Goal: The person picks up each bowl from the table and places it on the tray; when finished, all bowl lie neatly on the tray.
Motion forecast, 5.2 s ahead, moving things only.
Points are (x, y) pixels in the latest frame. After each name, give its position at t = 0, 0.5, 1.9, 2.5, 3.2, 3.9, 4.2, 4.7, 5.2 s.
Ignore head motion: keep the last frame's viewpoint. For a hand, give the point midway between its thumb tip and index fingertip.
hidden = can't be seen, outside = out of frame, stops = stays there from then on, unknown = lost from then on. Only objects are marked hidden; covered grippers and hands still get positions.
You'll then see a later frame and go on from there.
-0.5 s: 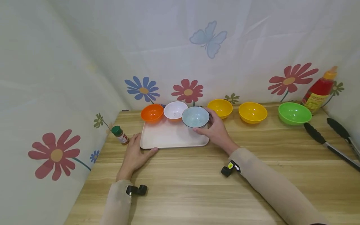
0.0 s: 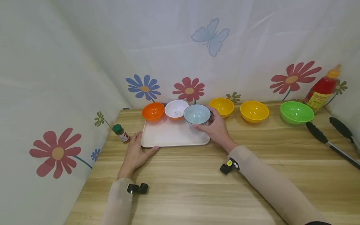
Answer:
light blue bowl: (197, 115) (201, 113) (200, 112) (200, 109) stops
yellow bowl: (222, 108) (225, 106) (229, 105) (232, 105) stops
right hand: (196, 115) (200, 112) (199, 112) (199, 109) (201, 109) (208, 110) (217, 104) (250, 89) (265, 91)

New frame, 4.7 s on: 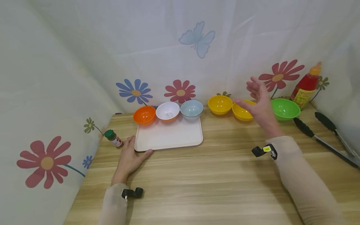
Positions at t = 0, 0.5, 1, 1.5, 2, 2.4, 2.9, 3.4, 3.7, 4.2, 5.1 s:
yellow bowl: (244, 111) (244, 111) (244, 111) (244, 111) (246, 110) (247, 109) (250, 103) (246, 95) (237, 93) (220, 93) (172, 105)
right hand: (238, 88) (252, 90) (248, 99) (244, 106) (242, 109) (243, 108) (246, 103) (244, 95) (234, 93) (218, 93) (173, 105)

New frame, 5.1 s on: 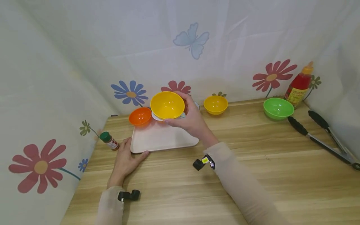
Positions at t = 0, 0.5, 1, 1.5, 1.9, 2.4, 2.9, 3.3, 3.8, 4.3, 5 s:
yellow bowl: (168, 106) (144, 119) (137, 130) (139, 136) stops
right hand: (168, 106) (145, 118) (139, 129) (139, 135) (141, 136) (143, 133) (160, 104) (184, 89) (221, 82) (253, 78) (287, 80)

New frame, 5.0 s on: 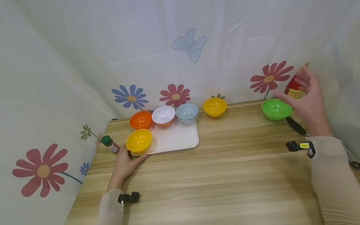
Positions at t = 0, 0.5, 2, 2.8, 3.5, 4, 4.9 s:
green bowl: (277, 109) (277, 109) (276, 109) (278, 99) (253, 95) (227, 95) (181, 106)
right hand: (284, 81) (283, 93) (275, 110) (277, 99) (251, 95) (225, 96) (181, 107)

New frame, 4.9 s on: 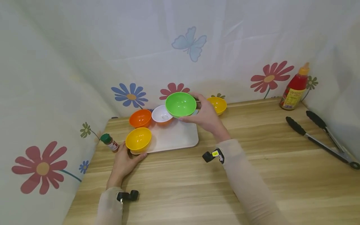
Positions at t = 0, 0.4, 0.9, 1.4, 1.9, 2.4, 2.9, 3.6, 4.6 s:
green bowl: (181, 105) (169, 116) (166, 128) (166, 135) stops
right hand: (180, 106) (169, 115) (166, 127) (166, 133) (167, 132) (171, 126) (191, 101) (217, 92) (213, 106)

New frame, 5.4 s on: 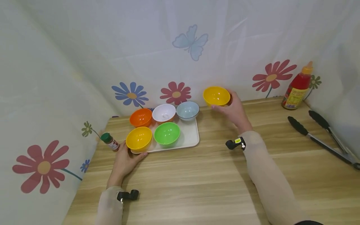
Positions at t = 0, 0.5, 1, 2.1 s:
yellow bowl: (217, 97) (218, 91) (208, 103) (190, 132)
right hand: (214, 97) (216, 92) (206, 104) (189, 131)

